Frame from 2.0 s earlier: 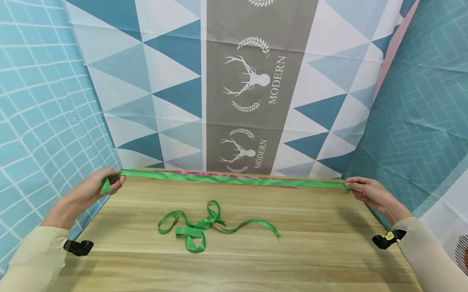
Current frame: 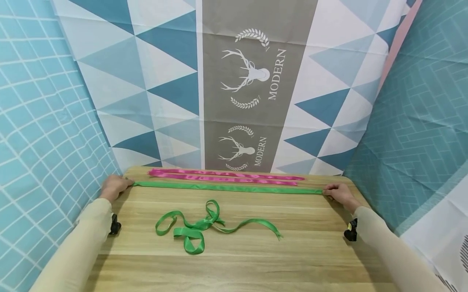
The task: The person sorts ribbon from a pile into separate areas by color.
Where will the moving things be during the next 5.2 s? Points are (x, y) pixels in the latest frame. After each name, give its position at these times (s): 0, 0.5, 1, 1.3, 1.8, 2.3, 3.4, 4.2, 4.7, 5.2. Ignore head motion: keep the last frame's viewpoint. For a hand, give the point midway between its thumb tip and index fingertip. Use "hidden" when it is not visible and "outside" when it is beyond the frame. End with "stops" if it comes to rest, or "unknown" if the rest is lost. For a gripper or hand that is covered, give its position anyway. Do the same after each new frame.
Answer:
green satin ribbon: (203, 225) (203, 225) (203, 225) (203, 225) (203, 225) (204, 227) (200, 226) (236, 199) (230, 192) (234, 186)
left hand: (122, 186) (120, 188) (133, 163) (154, 162) (177, 173) (210, 196) (253, 218) (228, 204) (208, 196) (188, 193)
right hand: (321, 193) (320, 194) (316, 183) (289, 188) (255, 226) (256, 229) (260, 214) (281, 195) (300, 189) (311, 185)

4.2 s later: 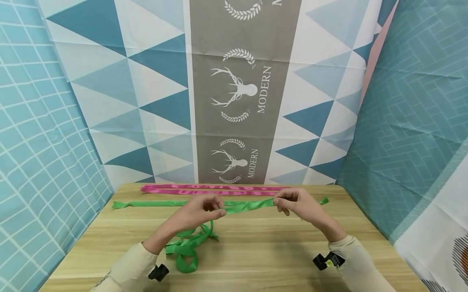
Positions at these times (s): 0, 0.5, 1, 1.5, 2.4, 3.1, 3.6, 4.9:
green satin ribbon: (228, 210) (222, 204) (225, 199) (225, 196) (229, 197) (226, 198) (224, 202) (225, 211)
left hand: (219, 215) (200, 208) (180, 205) (159, 203) (143, 198) (140, 201) (143, 205) (144, 210)
right hand: (272, 204) (291, 198) (300, 193) (309, 193) (311, 197) (304, 200) (296, 204) (293, 214)

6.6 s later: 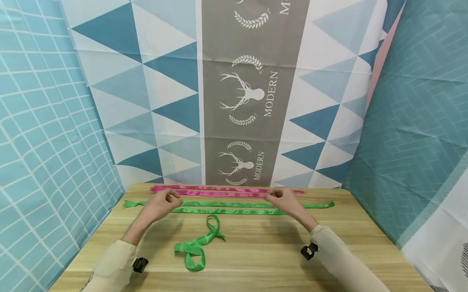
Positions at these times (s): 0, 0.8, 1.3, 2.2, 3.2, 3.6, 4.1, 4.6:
green satin ribbon: (192, 249) (192, 249) (197, 245) (217, 235) (243, 223) (250, 222) (258, 202) (252, 203)
left hand: (175, 202) (186, 210) (201, 219) (209, 213) (203, 206) (200, 203) (195, 199) (182, 202)
right hand: (260, 199) (211, 224) (214, 220) (221, 212) (238, 210) (244, 211) (260, 207) (279, 207)

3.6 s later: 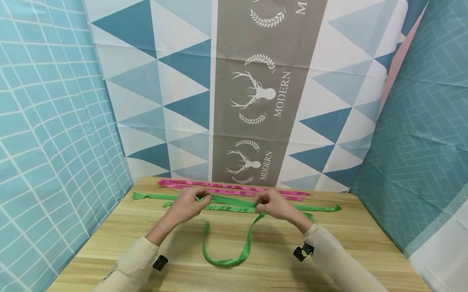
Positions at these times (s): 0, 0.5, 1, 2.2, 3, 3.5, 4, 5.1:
green satin ribbon: (256, 221) (265, 202) (259, 202) (254, 205) (255, 206) (251, 204) (252, 203) (240, 220)
left hand: (208, 199) (202, 195) (189, 198) (169, 197) (167, 193) (163, 190) (162, 188) (160, 187)
right hand: (251, 210) (267, 207) (285, 208) (298, 207) (295, 214) (298, 216) (307, 218) (306, 215)

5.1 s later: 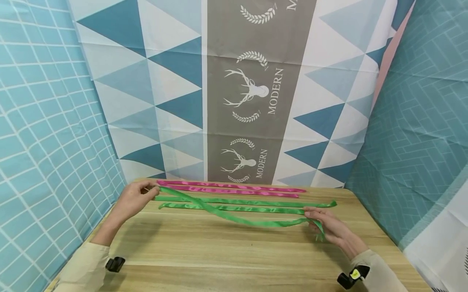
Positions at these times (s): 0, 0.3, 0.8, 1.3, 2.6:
green satin ribbon: (235, 219) (231, 228) (233, 228) (232, 214) hidden
left hand: (153, 189) (153, 189) (153, 191) (143, 190) unknown
right hand: (302, 212) (298, 218) (297, 240) (306, 229) unknown

